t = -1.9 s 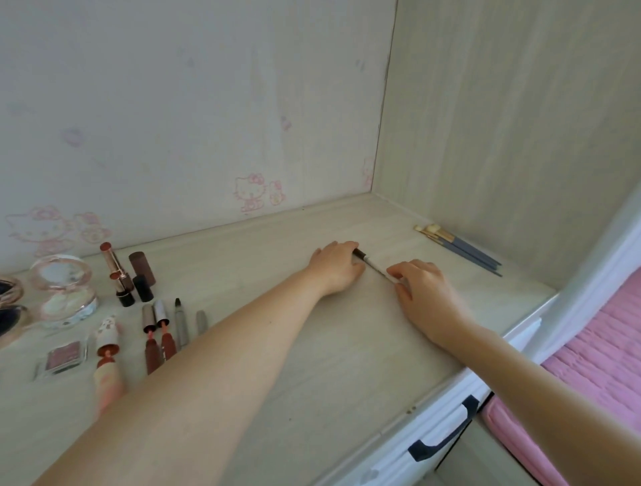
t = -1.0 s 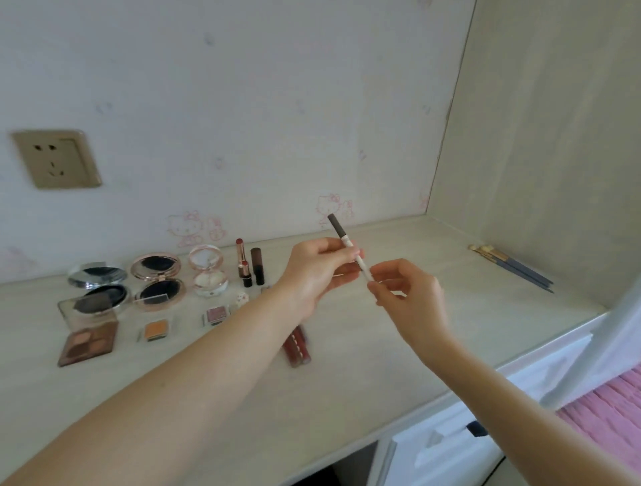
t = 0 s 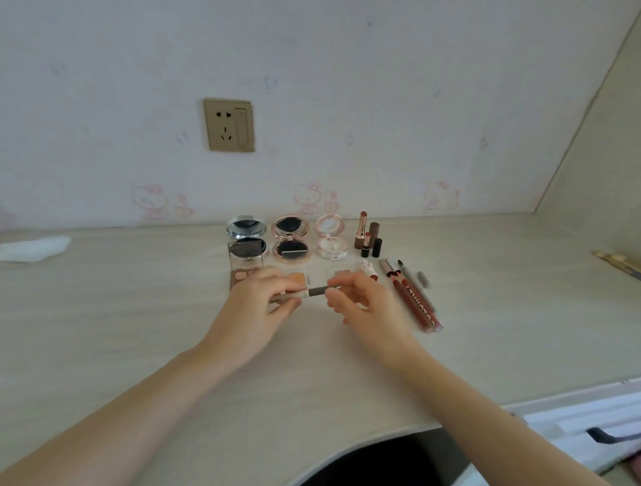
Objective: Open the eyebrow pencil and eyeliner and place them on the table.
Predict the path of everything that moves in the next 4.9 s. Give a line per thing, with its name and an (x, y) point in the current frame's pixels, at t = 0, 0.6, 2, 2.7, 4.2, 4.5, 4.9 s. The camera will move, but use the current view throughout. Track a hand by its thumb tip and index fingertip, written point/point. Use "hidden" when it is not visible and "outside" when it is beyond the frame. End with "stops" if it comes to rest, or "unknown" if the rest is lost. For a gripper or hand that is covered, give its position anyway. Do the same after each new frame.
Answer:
white eyeliner pen: (292, 295) (289, 315) hidden (289, 300) hidden hidden (465, 292)
dark eyeliner cap: (319, 291) (317, 313) hidden (344, 290) hidden (483, 301) (483, 303)
left hand: (299, 300)/(307, 288) (298, 318)/(298, 310) (320, 322)/(275, 338) (278, 303)/(296, 287) (476, 286)/(466, 287) (485, 300)/(473, 296) (491, 330)/(476, 329)
right hand: (326, 290)/(326, 286) (325, 308)/(320, 307) (321, 312)/(310, 320) (344, 297)/(336, 280) (486, 292)/(472, 288) (491, 297)/(478, 285) (496, 312)/(479, 297)

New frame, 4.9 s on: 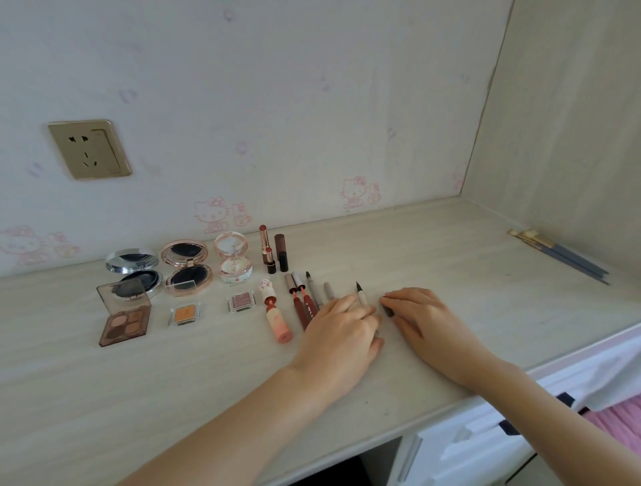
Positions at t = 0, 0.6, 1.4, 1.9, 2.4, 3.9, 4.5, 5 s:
white eyeliner pen: (365, 302) (336, 292) stops
dark eyeliner cap: (388, 309) (349, 295) (346, 293) stops
smaller bunch of grey-handled makeup brushes: (553, 256) (553, 256) (553, 256) (553, 256) (553, 256) (538, 253) (515, 229) (519, 261)
left hand: (383, 343)/(375, 341) (365, 357)/(350, 344) (391, 292)/(394, 279) (476, 273)/(477, 275) (539, 255)/(539, 251) (510, 245)/(511, 237) (514, 229)/(495, 225) (523, 239)/(511, 239)
right hand: (398, 318)/(383, 303) (359, 297)/(346, 288) (422, 290)/(410, 271) (535, 287)/(523, 275) (598, 252)/(587, 251) (574, 259)/(579, 262) (571, 247)/(579, 253) (558, 250)/(575, 260)

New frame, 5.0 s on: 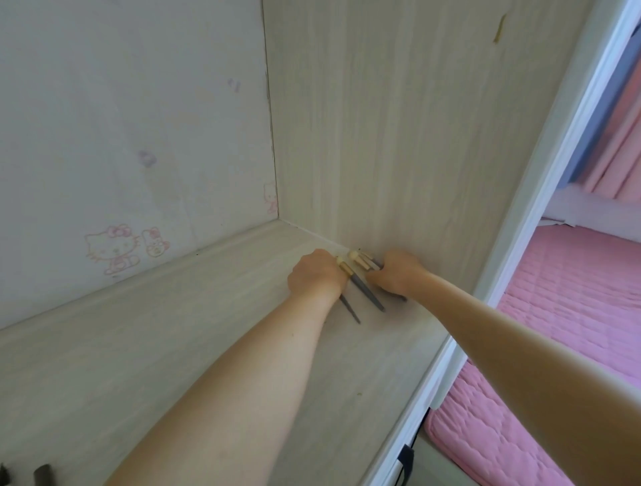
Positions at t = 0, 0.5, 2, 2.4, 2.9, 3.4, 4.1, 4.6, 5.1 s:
larger bunch of grey-handled makeup brushes: (377, 273) (354, 273) hidden hidden hidden hidden hidden hidden hidden
smaller bunch of grey-handled makeup brushes: (339, 293) (311, 281) hidden hidden hidden hidden hidden hidden hidden
left hand: (335, 268)/(326, 268) (307, 263)/(306, 272) unknown
right hand: (369, 272)/(384, 281) (349, 277)/(363, 277) outside outside outside unknown

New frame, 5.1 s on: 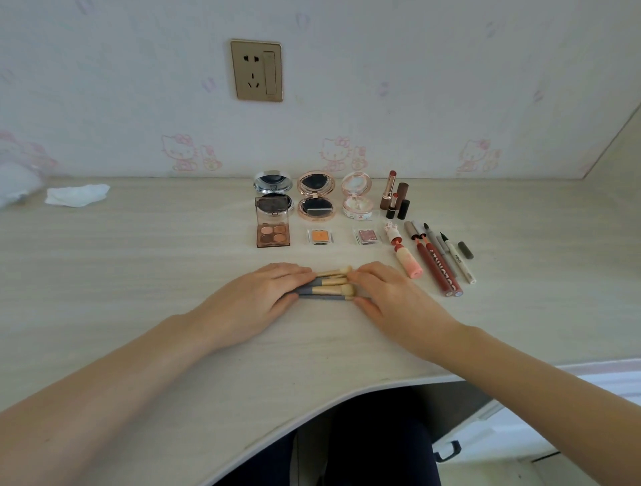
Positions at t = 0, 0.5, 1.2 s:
left hand: (297, 290)/(316, 269) (298, 314)/(303, 264) (325, 315)/(326, 261)
right hand: (357, 300)/(351, 277) (345, 292)/(344, 252) (347, 284)/(345, 253)

